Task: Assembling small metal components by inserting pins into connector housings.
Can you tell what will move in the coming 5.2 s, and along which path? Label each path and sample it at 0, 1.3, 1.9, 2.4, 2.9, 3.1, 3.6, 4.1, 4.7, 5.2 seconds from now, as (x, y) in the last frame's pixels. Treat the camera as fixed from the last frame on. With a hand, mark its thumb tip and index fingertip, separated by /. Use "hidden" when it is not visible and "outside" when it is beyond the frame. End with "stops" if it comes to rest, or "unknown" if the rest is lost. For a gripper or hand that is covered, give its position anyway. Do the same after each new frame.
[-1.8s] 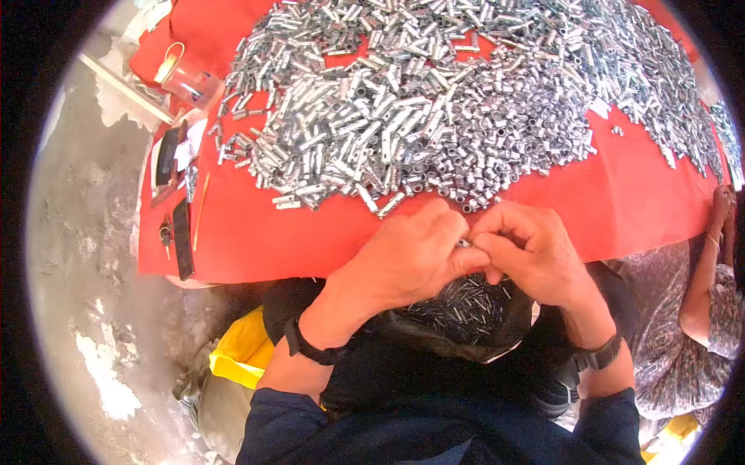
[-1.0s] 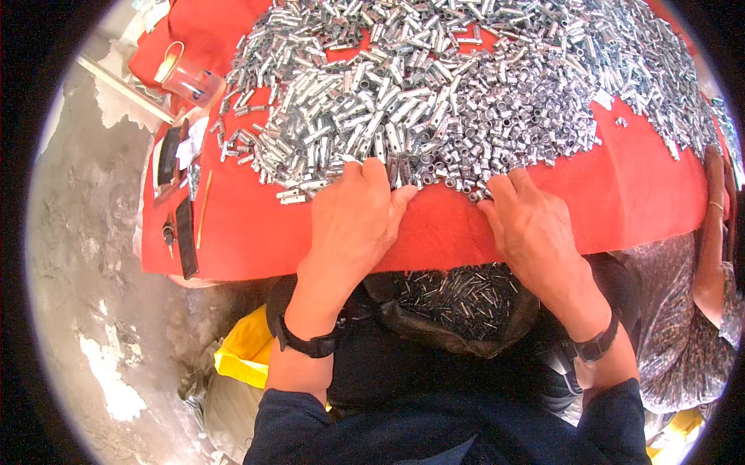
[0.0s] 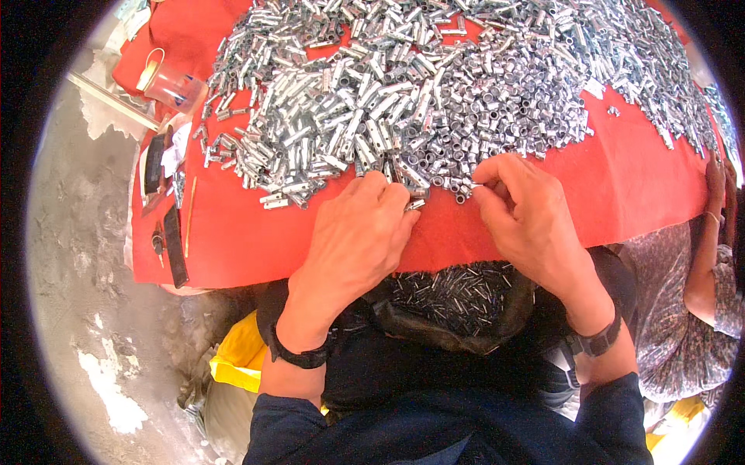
silver tubular connector housing: (416, 203) (441, 197) (458, 280) hidden hidden hidden hidden hidden hidden hidden
silver tubular connector housing: hidden hidden hidden hidden (447, 187) (423, 190) (447, 197) (445, 235) hidden hidden
short metal sleeve insert: (475, 186) (451, 198) hidden hidden hidden hidden hidden hidden hidden hidden
left hand: (408, 215)/(400, 204) (429, 188)/(432, 189) (460, 292)/(451, 264) (403, 194)/(410, 178) (439, 201)/(444, 171) (422, 178)/(417, 170) (434, 183)/(434, 185) (469, 250)/(447, 229) (409, 211)/(411, 190) (421, 209)/(426, 189)
right hand: (485, 190)/(488, 184) (457, 204)/(458, 200) (476, 196)/(483, 192) (471, 214)/(468, 204) (464, 206)/(465, 197) (468, 198)/(465, 189) (467, 206)/(468, 194) (463, 238)/(470, 238) (472, 208)/(478, 197) (470, 205)/(474, 196)

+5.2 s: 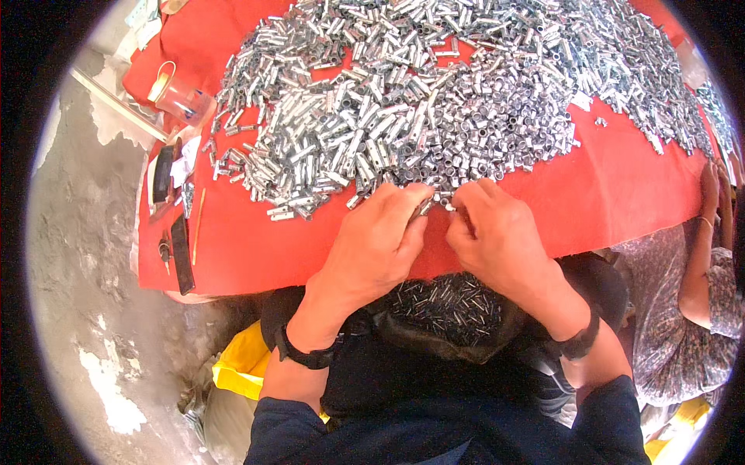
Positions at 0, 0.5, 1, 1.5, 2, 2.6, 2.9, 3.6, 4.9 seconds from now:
silver tubular connector housing: (425, 206) (427, 204) (441, 213) (447, 218) (435, 242) (436, 301) (424, 289) (400, 221) (436, 246)
left hand: (417, 221)/(420, 202) (426, 193)/(414, 186) (432, 209)/(432, 209) (444, 214)/(438, 209) (454, 266)/(436, 234) (445, 300)/(429, 296) (451, 288)/(424, 289) (424, 221)/(394, 212) (433, 252)/(439, 243)
right hand: (462, 216)/(466, 207) (452, 221)/(456, 219) (454, 220)/(460, 218) (458, 226)/(464, 226) (456, 247)/(458, 258) (482, 206)/(489, 211) (492, 206)/(504, 208) outside (505, 190)/(507, 187)

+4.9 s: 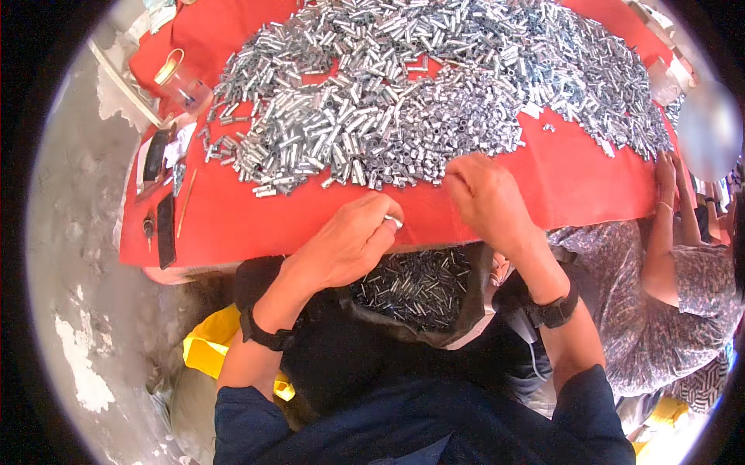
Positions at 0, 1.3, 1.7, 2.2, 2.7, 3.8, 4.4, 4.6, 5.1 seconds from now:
silver tubular connector housing: (393, 220) (407, 199) (404, 201) (402, 198) (402, 203) (389, 212) (390, 206) (385, 216) hidden
left hand: (390, 224)/(396, 219) (403, 205)/(408, 189) (401, 208)/(405, 193) (401, 203)/(401, 195) (404, 209)/(402, 201) (402, 231)/(384, 206) (388, 218)/(381, 205) (396, 230)/(377, 213) (415, 246)/(417, 209)
right hand: (453, 179)/(455, 177) (422, 204)/(422, 200) (420, 202)/(420, 203) (419, 200)/(416, 201) (418, 205)/(419, 206) (402, 208)/(400, 205) (400, 208)/(401, 205) (400, 213)/(402, 212) (425, 188)/(433, 184)

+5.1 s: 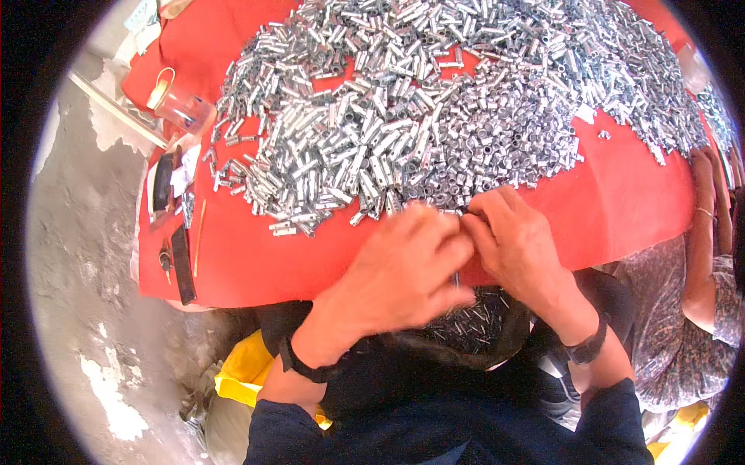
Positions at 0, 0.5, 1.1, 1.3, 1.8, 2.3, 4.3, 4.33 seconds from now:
silver tubular connector housing: hidden hidden hidden hidden (421, 224) (441, 241) hidden hidden
short metal sleeve insert: hidden hidden hidden hidden (473, 221) (452, 239) hidden hidden
left hand: (461, 290)/(464, 248) (413, 209)/(428, 175) (400, 229)/(417, 196) (414, 220)/(432, 196) (420, 236)/(419, 217) (436, 252)/(437, 234) (425, 209)/(425, 187) (422, 208)/(419, 188)
right hand: (472, 218)/(482, 213) (475, 217)/(486, 207) (482, 223)/(490, 214) (476, 229)/(483, 221) (487, 223)/(481, 217) (464, 242)/(461, 238) (466, 232)/(463, 221) (464, 234)/(461, 223)

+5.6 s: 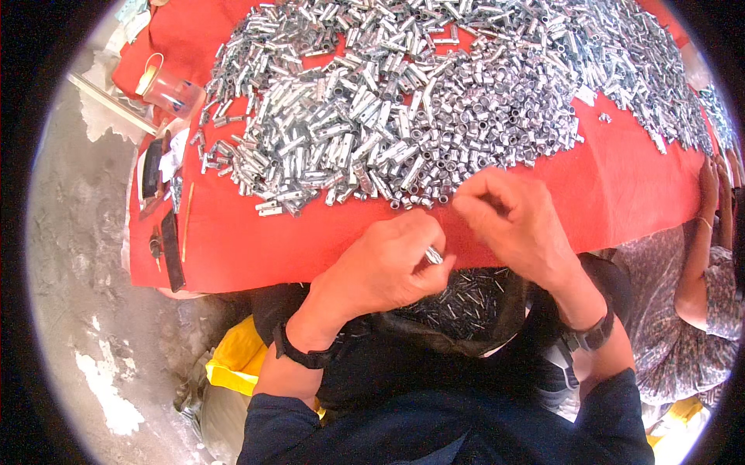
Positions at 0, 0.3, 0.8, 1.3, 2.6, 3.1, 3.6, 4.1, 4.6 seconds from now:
silver tubular connector housing: hidden hidden hidden hidden (390, 194) (394, 195) (420, 203) (441, 216) (431, 232)
short metal sleeve insert: hidden hidden hidden hidden hidden (491, 192) (472, 205) (452, 219) hidden
left hand: (449, 263)/(431, 250) (429, 221)/(423, 190) (408, 204)/(403, 191) (412, 220)/(412, 208) (397, 183)/(380, 181) (401, 184)/(387, 181) (425, 197)/(422, 193) (430, 200)/(432, 207) (459, 260)/(438, 234)
right hand: (461, 210)/(465, 211) (455, 192)/(455, 180) (473, 204)/(471, 190) (457, 219)/(453, 206) (456, 217)/(454, 207) (490, 199)/(496, 188) (480, 223)/(479, 210) (462, 226)/(459, 214) (452, 241)/(455, 240)

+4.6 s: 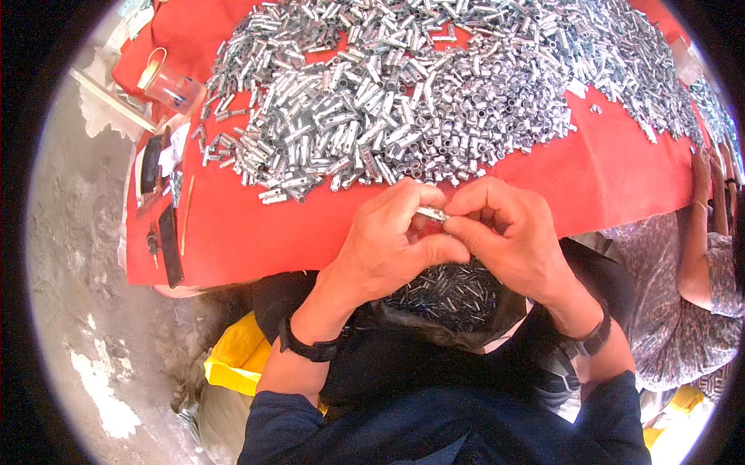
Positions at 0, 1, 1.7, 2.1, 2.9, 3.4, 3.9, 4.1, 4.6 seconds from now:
silver tubular connector housing: hidden hidden hidden hidden (408, 194) (409, 233) hidden hidden hidden
silver tubular connector housing: hidden hidden hidden hidden hidden (404, 180) (404, 180) (404, 180) (422, 189)
left hand: (460, 240)/(439, 217) (395, 190)/(397, 162) (405, 200)/(409, 181) (402, 191)/(399, 165) (404, 186)/(402, 187) (430, 247)/(410, 227) (434, 268)/(426, 243) (398, 203)/(391, 184) (406, 201)/(406, 185)
right hand: (454, 222)/(456, 221) (451, 200)/(446, 190) (439, 196)/(445, 188) (434, 194)/(434, 186) (424, 197)/(421, 192) (430, 206)/(435, 212) (432, 219)/(428, 201) (438, 206)/(438, 194) (456, 182)/(451, 174)

